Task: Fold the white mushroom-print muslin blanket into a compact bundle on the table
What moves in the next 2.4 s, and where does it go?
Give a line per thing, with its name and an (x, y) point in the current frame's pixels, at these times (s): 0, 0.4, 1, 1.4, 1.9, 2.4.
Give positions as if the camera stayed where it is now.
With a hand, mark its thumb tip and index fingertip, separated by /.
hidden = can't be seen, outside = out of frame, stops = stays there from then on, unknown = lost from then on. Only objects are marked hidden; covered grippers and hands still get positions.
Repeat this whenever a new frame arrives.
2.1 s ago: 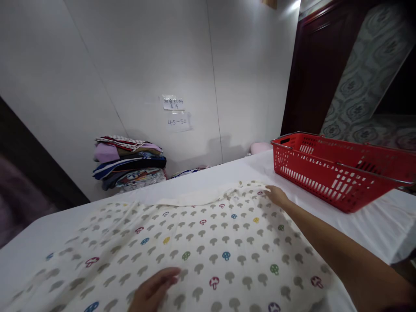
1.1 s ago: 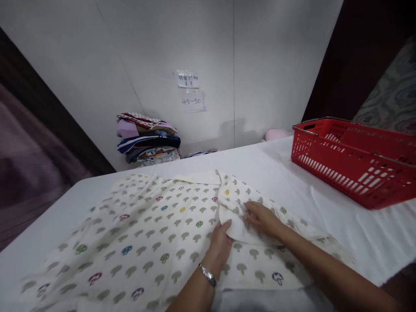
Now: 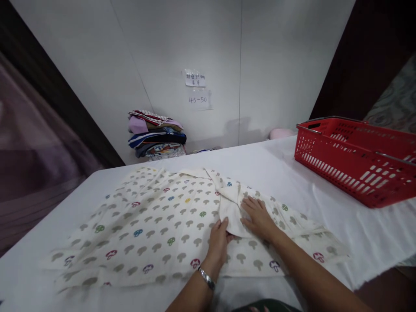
left hand: (229, 218)/(231, 217) (228, 218)/(229, 216) (234, 222)/(236, 224) (236, 222)/(235, 217) (234, 218)/(225, 206) (234, 212)/(236, 202)
right hand: (243, 220)/(239, 205) (250, 209)/(243, 203) (241, 226)/(232, 221) (241, 230)/(231, 225) (246, 231)/(235, 218) (303, 198)/(294, 183)

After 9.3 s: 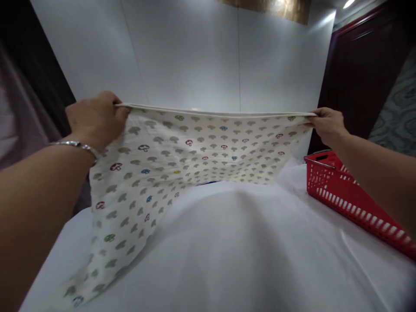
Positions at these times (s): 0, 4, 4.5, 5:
white mushroom-print muslin blanket: (192, 152) (222, 255) (243, 280) (237, 271)
left hand: (130, 105)/(111, 109) outside outside outside
right hand: (306, 116)/(306, 116) (355, 271)/(357, 257) unknown

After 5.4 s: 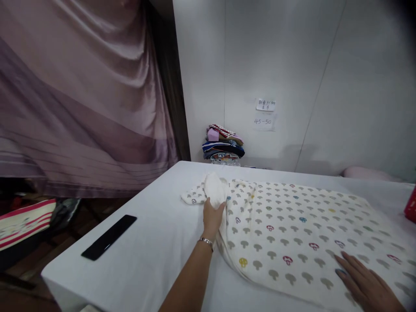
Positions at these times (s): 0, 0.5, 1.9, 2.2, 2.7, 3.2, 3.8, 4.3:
white mushroom-print muslin blanket: (283, 225) (271, 222) (250, 203) (249, 206) (241, 204) (236, 202) (236, 200) (249, 212)
left hand: (223, 204)/(211, 198) (208, 204)/(201, 198) (163, 201)/(166, 198) (163, 205)/(167, 205) (166, 208)/(167, 210) (170, 205)/(174, 201) (176, 206)/(175, 200) (152, 212)/(154, 212)
right hand: (348, 286)/(334, 272) (315, 250)/(311, 240) (187, 206)/(190, 195) (187, 218)/(186, 217) (179, 195)/(180, 198) (171, 205)/(173, 204) (174, 202)/(170, 198) (202, 215)/(197, 204)

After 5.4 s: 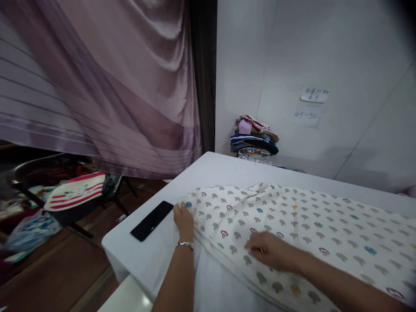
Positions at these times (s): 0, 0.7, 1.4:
white mushroom-print muslin blanket: (299, 230) (273, 202) (269, 193)
left hand: (183, 203)/(183, 204) (179, 203)/(181, 201) (170, 204)/(172, 203)
right hand: (253, 247)/(252, 256) (215, 184)/(215, 183) (224, 186)/(222, 183)

